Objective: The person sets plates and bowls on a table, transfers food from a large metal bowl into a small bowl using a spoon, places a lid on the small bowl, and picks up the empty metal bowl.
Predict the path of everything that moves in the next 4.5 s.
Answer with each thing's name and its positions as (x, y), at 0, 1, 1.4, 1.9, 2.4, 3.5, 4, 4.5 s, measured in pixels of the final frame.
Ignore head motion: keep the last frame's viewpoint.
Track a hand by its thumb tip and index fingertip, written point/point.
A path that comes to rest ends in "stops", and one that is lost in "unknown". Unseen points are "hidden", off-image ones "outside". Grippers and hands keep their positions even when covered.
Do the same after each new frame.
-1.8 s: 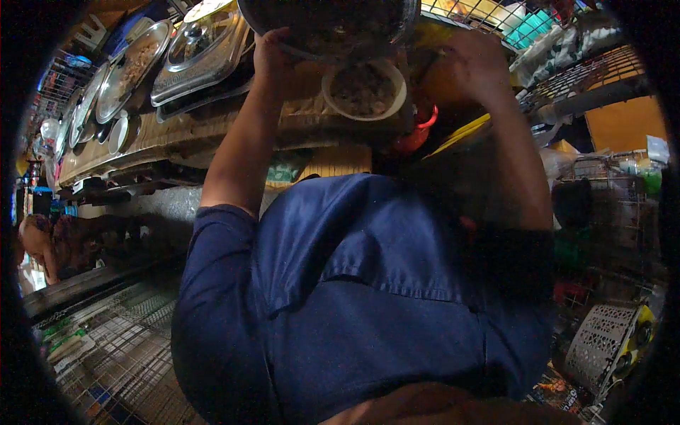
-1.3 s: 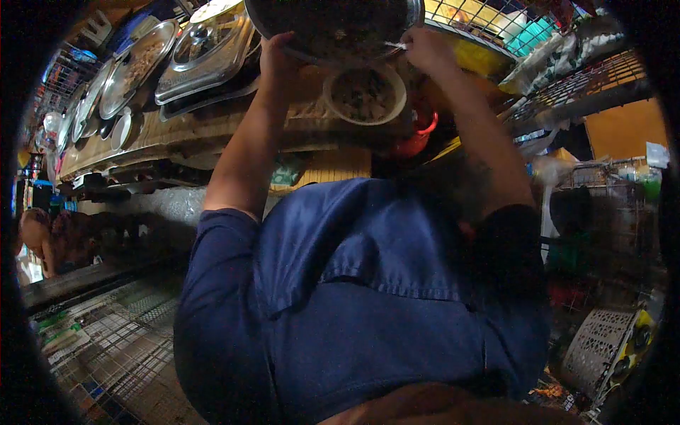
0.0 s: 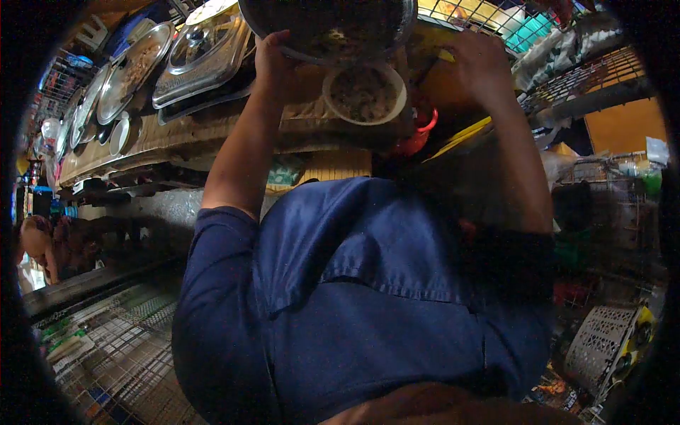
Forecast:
metal serving spoon: (414, 45) (364, 46) (394, 60) (399, 18) (362, 46) (416, 29) (370, 45) (374, 48)
left hand: (284, 28)/(281, 17) (286, 31)/(279, 19) (282, 27)/(287, 18) (286, 30)/(276, 19) (291, 22)/(299, 18) (284, 27)/(284, 18) (286, 29)/(286, 19) (285, 30)/(276, 20)
right hand: (454, 51)/(449, 42) (404, 44)/(399, 41) (438, 60)/(432, 54) (437, 28)/(432, 21) (389, 41)/(384, 35) (451, 38)/(444, 30) (406, 37)/(403, 32) (418, 46)/(414, 42)

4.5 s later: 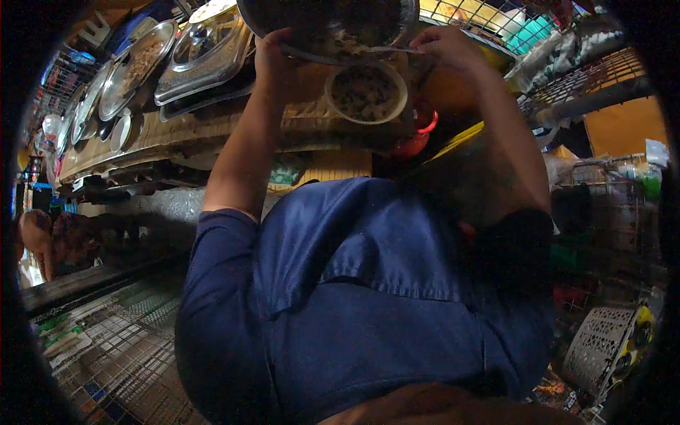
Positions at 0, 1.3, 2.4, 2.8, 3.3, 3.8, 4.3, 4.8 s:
large steel mixing bowl: (327, 23) (327, 21) (322, 22) (321, 26) (316, 23) (313, 25) (307, 24) (303, 45)
metal serving spoon: (376, 49) (361, 49) (408, 29) (383, 44) (361, 47) (401, 64) (412, 80) hidden
left hand: (288, 29)/(280, 19) (286, 30)/(283, 17) (285, 30)/(274, 17) (283, 34)/(274, 17) (276, 29)/(280, 18) (268, 28)/(282, 25) (260, 36)/(269, 31) (195, 95)/(215, 82)
right hand: (419, 47)/(415, 43) (387, 42)/(382, 37) (440, 36)/(434, 29) (406, 32)/(404, 21) (398, 43)/(393, 39) (446, 60)/(441, 56) (459, 87)/(452, 78) (450, 81)/(451, 72)

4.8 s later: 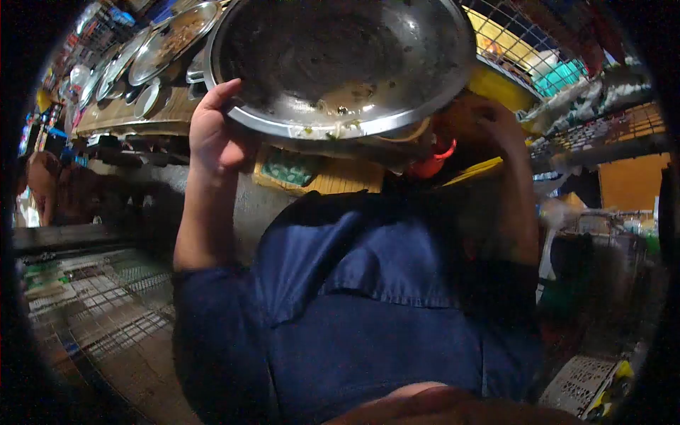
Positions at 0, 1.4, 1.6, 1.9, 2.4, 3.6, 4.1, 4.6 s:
large steel mixing bowl: (340, 55) (167, 175) (154, 183) (146, 184) (146, 177) (129, 186) (126, 173) (130, 171)
cream soup bowl: (404, 132) (404, 132) (404, 132) (387, 109) (379, 83) (354, 37) stops
cream plate: (256, 0) (256, 0) (256, 0) (256, 0) (256, 0) (256, 0) outside (375, 25)
left hand: (230, 81)/(251, 73) (152, 242)/(155, 226) (146, 245)/(149, 230) (139, 242)/(144, 228) (141, 238)/(147, 226) (124, 243)/(130, 235) (118, 228)/(126, 218) (121, 230)/(130, 224)
right hand: (473, 113)/(475, 104) (271, 78)/(267, 62) (432, 83)/(431, 73) (421, 117)/(407, 115) (407, 89)/(400, 83) outside outside (405, 29)/(405, 33)

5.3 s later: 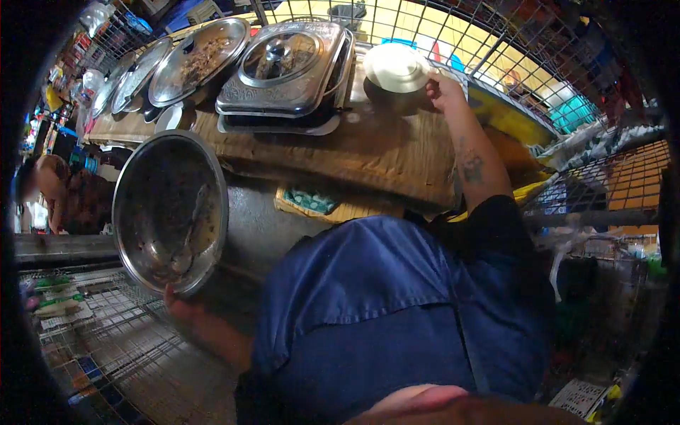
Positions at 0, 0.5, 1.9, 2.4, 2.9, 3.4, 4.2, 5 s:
large steel mixing bowl: (170, 212) (171, 214) (116, 202) (106, 207) (109, 204) (107, 199) (127, 193) (127, 204)
small black bowl: (152, 113) (152, 113) (152, 113) (151, 108) (133, 114) (160, 114) (418, 106) (444, 106)
small white dish of chopped food: hidden hidden (124, 132) (154, 115) hidden hidden (420, 128) (423, 115)
left hand: (168, 282)/(172, 270) (170, 283)/(174, 271) (115, 247)/(118, 238) (104, 247)/(108, 241) (106, 242)/(111, 237) (107, 240)/(110, 238) (149, 275)/(151, 272) (132, 256)/(139, 250)
right hand: (430, 68)/(432, 71) (429, 64)/(429, 66) (135, 145)/(132, 126) (143, 121)/(155, 92) (135, 127)/(137, 98) (165, 141)/(155, 90) (411, 121)/(436, 89) (433, 118)/(449, 89)

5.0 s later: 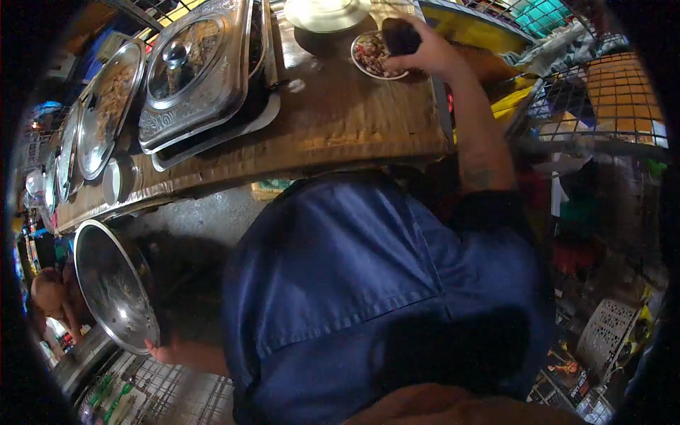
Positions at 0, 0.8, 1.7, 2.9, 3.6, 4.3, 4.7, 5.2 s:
large steel mixing bowl: (116, 287) (124, 291) (123, 293) (118, 299) (116, 296) (76, 263) (93, 257) (63, 228)
small black bowl: (401, 37) (387, 17) (380, 2) (347, 1) stops
small white dish of chopped food: (378, 55) (392, 33) (384, 16) hidden hidden hidden hidden hidden
green patterned towel: (274, 185) (274, 185) (274, 185) (274, 185) (256, 190) (220, 396) (98, 304) (98, 304)
left hand: (146, 331)/(149, 321) (154, 337)/(156, 325) (153, 341)/(154, 329) (141, 330)/(137, 321) (136, 325)/(134, 313) (90, 311)/(91, 300) (104, 322)/(103, 307) (55, 264)/(58, 256)
right hand: (392, 56)/(401, 17) (385, 33)/outside (378, 14)/outside (310, 202)/(312, 194) (259, 199)/(260, 187) (306, 355)/(312, 293) (58, 333)/(56, 293) (75, 149)/(79, 150)

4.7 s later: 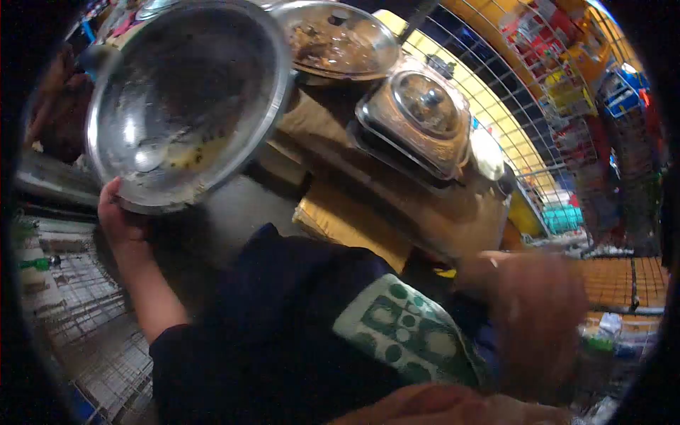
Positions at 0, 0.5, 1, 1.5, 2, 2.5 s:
large steel mixing bowl: (189, 106) (249, 42) (304, 8) (448, 74) (508, 224) (514, 258)
left hand: (115, 173)/(127, 159) (166, 42)/(185, 43) outside outside unknown
right hand: (552, 229)/(526, 196) (406, 64)/(384, 59) (376, 25)/(366, 24) (496, 160)/(487, 146) (500, 305)/(500, 293) (495, 319)/(496, 312)

